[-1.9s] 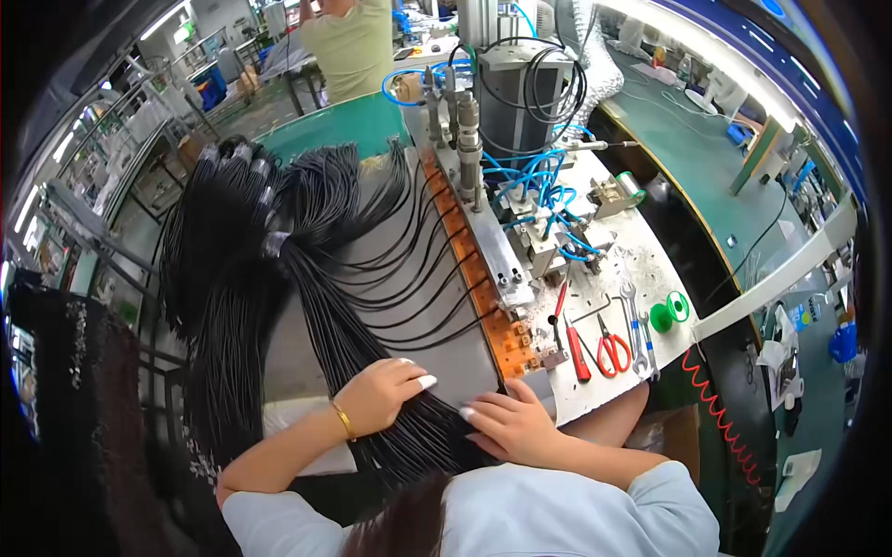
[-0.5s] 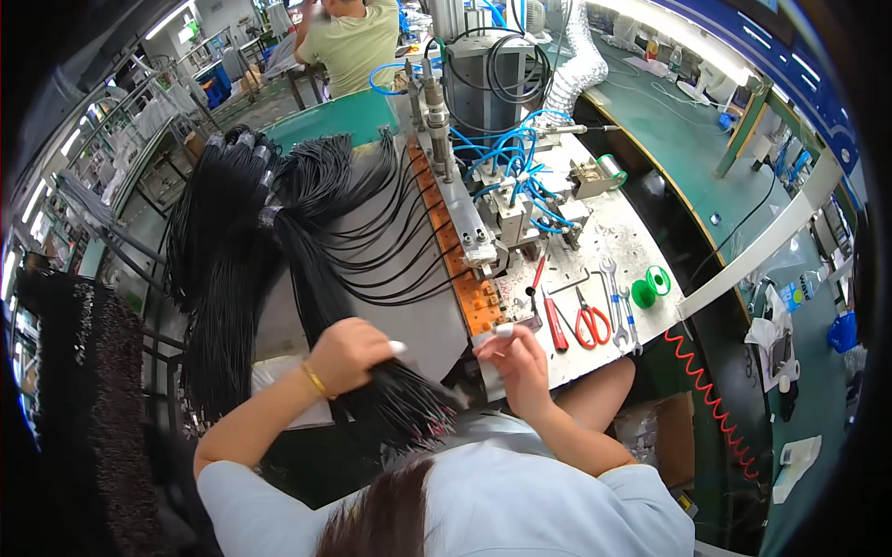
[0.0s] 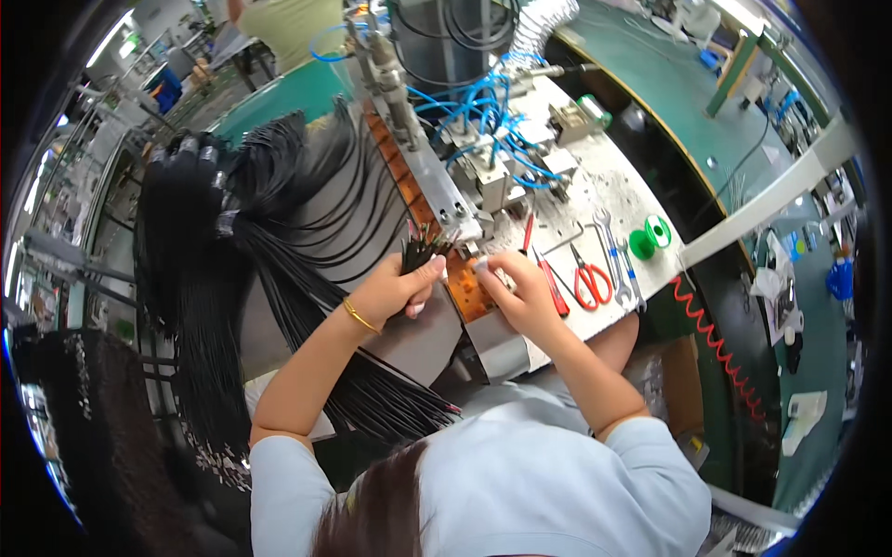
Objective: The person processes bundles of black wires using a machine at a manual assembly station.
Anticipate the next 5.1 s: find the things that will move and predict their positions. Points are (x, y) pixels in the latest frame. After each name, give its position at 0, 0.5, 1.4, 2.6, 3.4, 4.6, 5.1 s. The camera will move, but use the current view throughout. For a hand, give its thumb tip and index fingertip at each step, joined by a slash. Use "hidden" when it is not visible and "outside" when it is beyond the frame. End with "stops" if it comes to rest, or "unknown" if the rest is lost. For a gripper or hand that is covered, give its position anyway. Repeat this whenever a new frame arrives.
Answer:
bunch of black wires: (418, 255) (444, 268) (436, 263) (443, 273) (432, 273) (444, 280) (444, 277)
left hand: (439, 265)/(438, 282) (464, 280)/(458, 290) (452, 276)/(447, 271) (462, 284)/(461, 290) (456, 278)/(446, 280) (461, 289)/(450, 291) (465, 281)/(458, 290)
right hand: (484, 272)/(486, 267) (474, 280)/(475, 277) (493, 264)/(498, 268) (476, 288)/(479, 280) (487, 272)/(489, 272) (476, 284)/(480, 277) (480, 271)/(483, 277)

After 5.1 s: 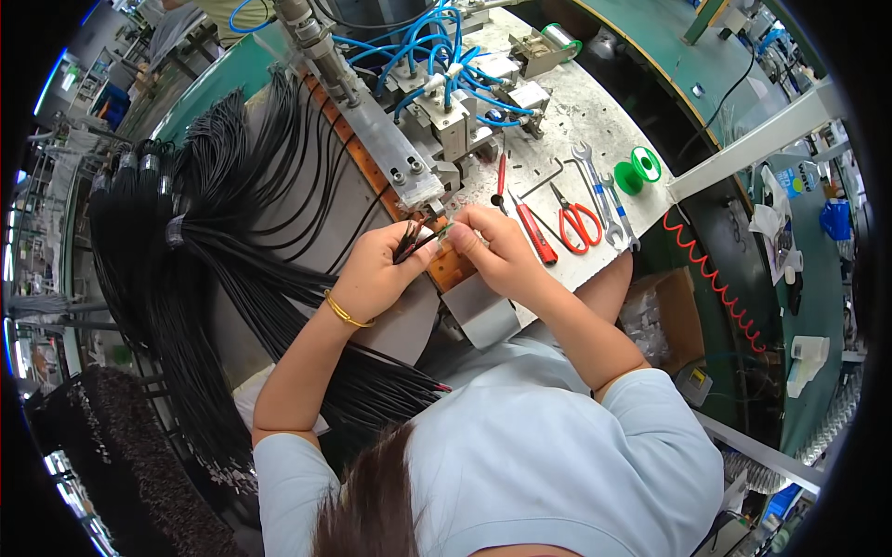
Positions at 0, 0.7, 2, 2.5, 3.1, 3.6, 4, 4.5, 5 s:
bunch of black wires: (410, 245) (401, 237) (406, 238) (403, 238) (406, 244) (401, 241) (390, 239) (393, 236) (409, 235)
left hand: (434, 247)/(429, 257) (425, 241)/(419, 250) (428, 253)/(426, 255) (422, 251)/(410, 254) (429, 251)/(420, 256) (428, 259)/(425, 259) (428, 256)/(425, 248) (415, 246)/(399, 251) (426, 247)/(411, 249)
right hand: (450, 232)/(455, 237) (455, 218)/(464, 225) (450, 234)/(452, 241) (460, 218)/(469, 228) (444, 250)/(449, 243) (447, 252)/(448, 241) (448, 248)/(447, 238) (458, 225)/(463, 228) (465, 218)/(471, 224)

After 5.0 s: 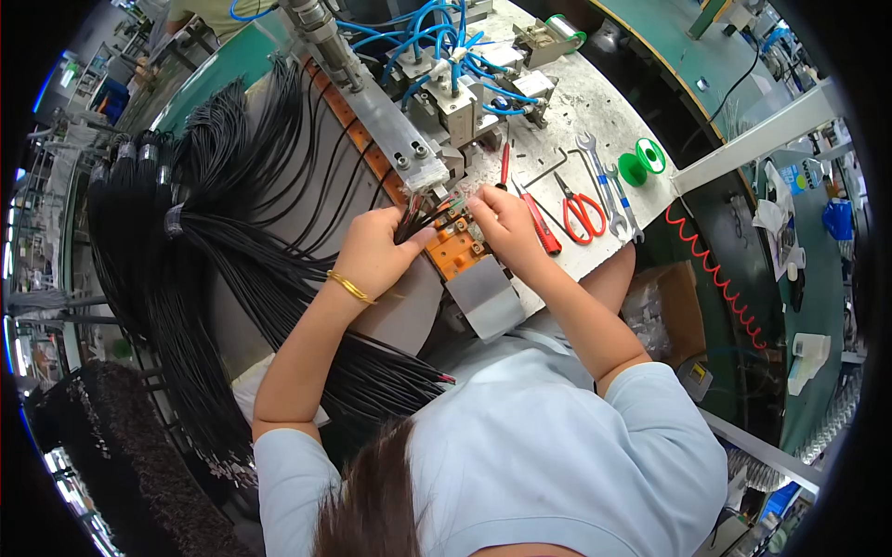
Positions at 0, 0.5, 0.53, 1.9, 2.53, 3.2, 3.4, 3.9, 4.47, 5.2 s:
right hand: (469, 207)/(474, 214) (454, 238)/(453, 226) (454, 238)/(453, 226) (457, 219)/(458, 224) (466, 205)/(475, 214) (448, 233)/(448, 226) (455, 226)/(457, 218) (467, 210)/(478, 212) (454, 226)/(460, 219) (445, 241)/(444, 231)

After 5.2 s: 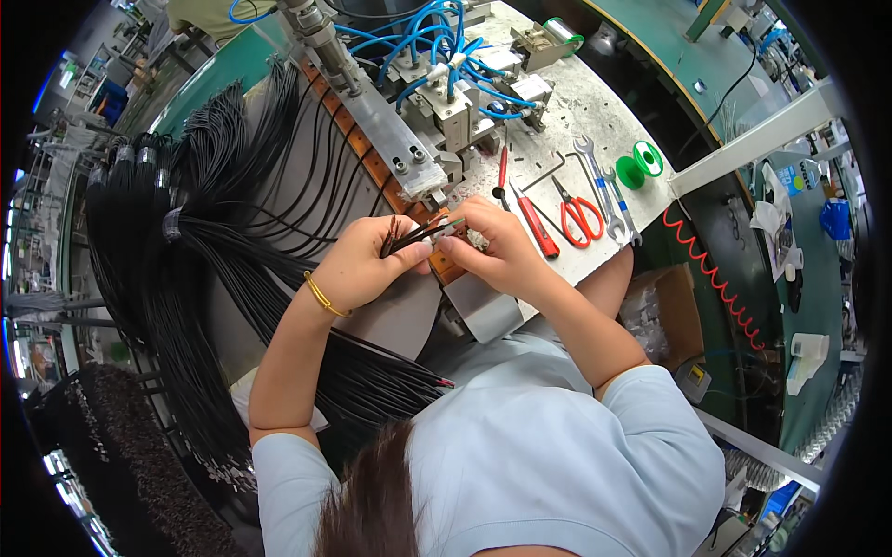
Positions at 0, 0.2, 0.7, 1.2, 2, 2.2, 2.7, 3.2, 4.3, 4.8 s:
bunch of black wires: (401, 238) (399, 235) (400, 232) (412, 240) (400, 236) (405, 237) (399, 238) (408, 236) (387, 228) (409, 234)
left hand: (428, 248)/(422, 254) (425, 247)/(419, 253) (430, 242)/(423, 248) (437, 238)/(427, 249) (417, 244)/(403, 243) (418, 244)/(402, 241) (414, 247)/(404, 243) (436, 247)/(426, 253) (411, 237)/(401, 241) (418, 239)/(406, 237)
right hand: (444, 244)/(444, 234) (445, 244)/(445, 233) (446, 246)/(447, 233) (450, 232)/(454, 234) (471, 208)/(479, 217) (465, 207)/(473, 223) (463, 207)/(475, 215) (448, 222)/(458, 218) (461, 219)/(471, 214) (463, 207)/(475, 218)

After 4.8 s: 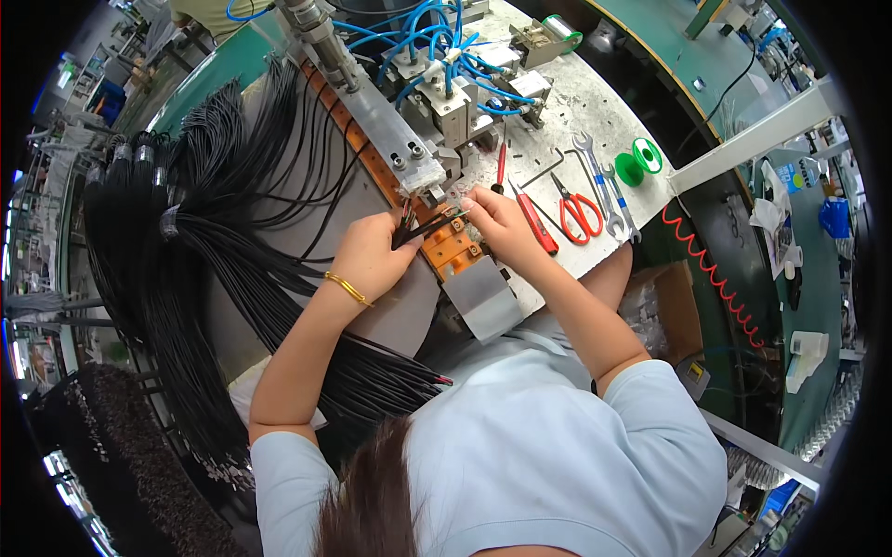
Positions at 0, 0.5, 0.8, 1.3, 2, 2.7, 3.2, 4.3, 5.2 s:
left hand: (416, 236)/(404, 234) (432, 245)/(425, 253) (431, 239)/(427, 247) (431, 236)/(420, 241) (427, 232)/(405, 232) (431, 238)/(424, 242) (435, 246)/(424, 245) (435, 241)/(418, 247) (439, 245)/(430, 251)
right hand: (461, 204)/(473, 215) (444, 233)/(445, 221) (450, 235)/(445, 225) (443, 228)/(450, 228) (466, 208)/(479, 215) (449, 233)/(451, 224) (449, 231)/(453, 224) (456, 217)/(464, 212) (454, 227)/(456, 219)

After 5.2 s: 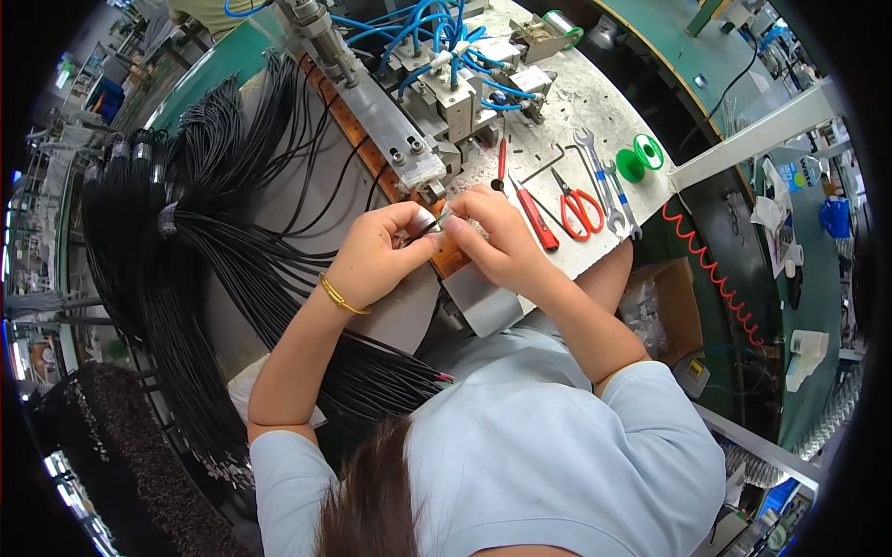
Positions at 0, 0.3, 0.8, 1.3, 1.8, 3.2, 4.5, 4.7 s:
bunch of black wires: (413, 234) (413, 234) (412, 230) (409, 231) (410, 236) (421, 199) (427, 225) (424, 226)
left hand: (440, 240)/(431, 246) (434, 236)/(420, 236) (437, 227)/(421, 231) (426, 241)/(409, 231) (437, 240)/(427, 236) (429, 198)/(421, 202) (442, 235)/(439, 230) (438, 238)/(429, 234)
right hand: (455, 223)/(457, 214) (453, 219)/(460, 215) (451, 222)/(462, 216) (461, 206)/(473, 210) (446, 225)/(452, 218) (478, 204)/(485, 213) (457, 234)/(458, 223) (452, 232)/(454, 221)

